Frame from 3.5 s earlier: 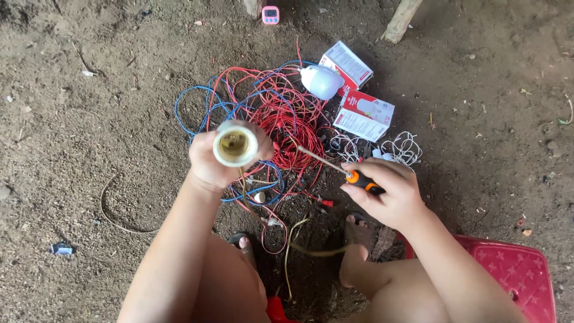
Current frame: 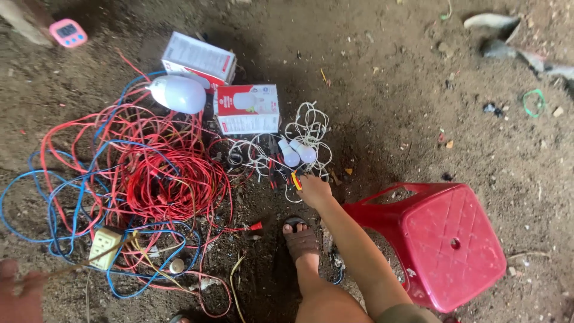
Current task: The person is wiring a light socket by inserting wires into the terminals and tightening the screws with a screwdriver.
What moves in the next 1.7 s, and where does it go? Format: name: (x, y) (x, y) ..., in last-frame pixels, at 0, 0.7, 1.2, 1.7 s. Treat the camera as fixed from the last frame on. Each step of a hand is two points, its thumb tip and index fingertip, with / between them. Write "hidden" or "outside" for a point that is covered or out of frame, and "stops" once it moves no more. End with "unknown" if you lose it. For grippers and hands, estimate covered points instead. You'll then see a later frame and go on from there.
white light socket body: hidden (161, 251) (170, 225) (251, 168)
orange and black screwdriver: (296, 181) (288, 193) stops
yellowish socket wire: (90, 260) (162, 318) (150, 270) (199, 202)
left hand: (37, 278)/(13, 268) (193, 263)/(163, 232) (159, 307)/(122, 241) (140, 265)/(137, 263)
right hand: (300, 192)/(306, 183) (176, 305)/(141, 223) (171, 258)/(154, 194) (231, 184)/(242, 129)

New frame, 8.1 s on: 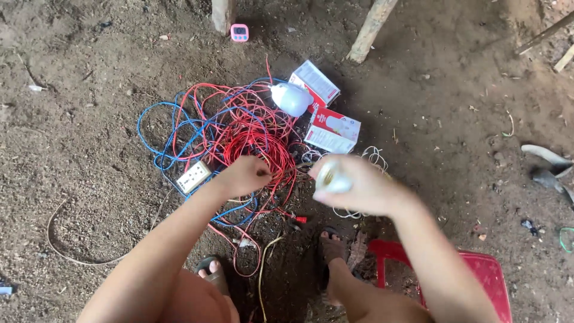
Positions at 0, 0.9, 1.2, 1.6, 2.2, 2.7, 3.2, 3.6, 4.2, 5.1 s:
white light socket body: (332, 179) (299, 213) (303, 215) (299, 211) (285, 213) (282, 212) (284, 211) (293, 215) (293, 215) (296, 207)
small white socket cap: (262, 172) (258, 184) (254, 182) (258, 185) (261, 192) (265, 196) (265, 187) (268, 195) (276, 195) (285, 175)
yellowish socket wire: (303, 167) (433, 179) (424, 181) (417, 191) (423, 184) (426, 185) (407, 202) (380, 189) (365, 188) (333, 156)
left hand: (267, 178)/(268, 185) (269, 146)/(286, 167) (264, 145)/(287, 167) (274, 150)/(288, 182) (274, 160)/(290, 165) (281, 165)/(294, 172) (274, 161)/(283, 169) (272, 184)/(286, 164) (283, 180)/(278, 188) (277, 163)/(275, 177)
right hand: (320, 197)/(318, 177) (301, 224)/(299, 208) (308, 229)/(304, 216) (299, 226)/(297, 216) (287, 225)/(293, 211) (282, 220)/(289, 204) (285, 218)/(289, 202) (297, 222)/(293, 204) (297, 221)/(291, 199) (292, 213)/(284, 189)

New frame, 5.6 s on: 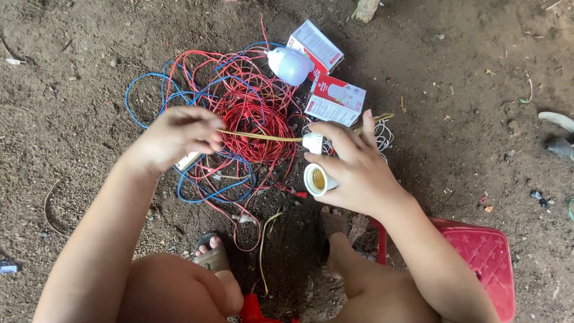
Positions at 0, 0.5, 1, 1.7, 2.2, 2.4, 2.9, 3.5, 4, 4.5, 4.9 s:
white light socket body: (319, 179) (325, 181) (326, 168) (308, 183) (309, 195) (387, 153) (498, 100) (398, 160) (310, 124) (304, 130) (300, 140)
small white socket cap: (312, 143) (316, 145) (322, 140) (303, 155) (266, 133) (249, 129) (261, 130) (277, 133) (287, 135) (284, 133) (286, 138)
yellowish socket wire: (265, 137) (227, 145) (237, 149) (342, 111) (296, 90) (302, 78) (334, 76) (323, 159) (199, 153) (199, 150) (204, 138)
left hand: (215, 122)/(223, 130) (121, 134)/(128, 137) (125, 152)/(133, 155) (244, 142)/(243, 133) (275, 147)/(284, 143) (259, 125)/(265, 137) (270, 150)/(260, 115) (282, 147)/(280, 116) (294, 151)/(291, 120) stops
right hand: (316, 182)/(312, 160) (322, 191)/(311, 161) (325, 183)/(321, 163) (316, 187)/(306, 166) (312, 185)/(287, 155) (350, 163)/(372, 110) (495, 118)/(536, 58) (401, 180)/(404, 109) (321, 142)/(333, 99) (308, 163)/(316, 103) (319, 154)/(299, 127)

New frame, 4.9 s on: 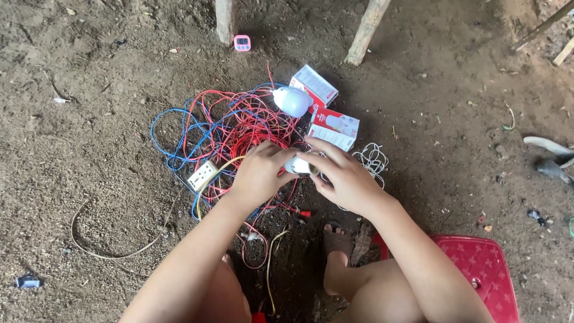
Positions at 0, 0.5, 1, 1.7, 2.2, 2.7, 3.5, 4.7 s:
yellowish socket wire: (224, 165) (224, 166) (229, 163) hidden hidden (230, 239) (241, 249) (226, 165)
left hand: (296, 174)/(296, 152) (296, 170)/(296, 150) (294, 171)/(297, 155) (294, 176)/(295, 151) (288, 177)/(294, 156) (283, 175)/(287, 153) (288, 177)/(294, 157) (289, 176)/(292, 155)
right hand: (317, 176)/(299, 153) (317, 177)/(303, 154) (312, 177)/(312, 155) (309, 182)/(305, 157) (307, 182)/(311, 167) (303, 195)/(299, 153) (311, 165)/(306, 174) (297, 176)/(305, 148)

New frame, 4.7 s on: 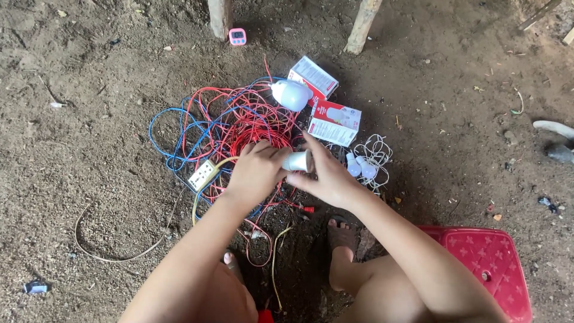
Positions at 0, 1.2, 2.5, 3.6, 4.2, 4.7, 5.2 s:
white light socket body: (300, 161) (299, 170) (293, 179) (293, 180) (302, 195) (303, 190) (297, 186)
small white socket cap: (286, 162) (287, 171) (284, 184) hidden hidden hidden hidden
yellowish socket wire: (220, 164) (264, 209) (258, 223) (209, 226) (244, 196) (233, 215) (229, 221)
left hand: (285, 172)/(287, 150) (288, 182)/(289, 160) (293, 196)/(288, 173) (297, 193)/(284, 191) (306, 217)/(301, 214) (311, 187)/(300, 200) (306, 183)/(294, 198)
right hand: (293, 172)/(301, 142) (298, 184)/(300, 158) (292, 180)/(292, 167) (295, 173)/(295, 167) (298, 199)/(297, 185) (304, 183)/(306, 179) (299, 179)/(299, 172)

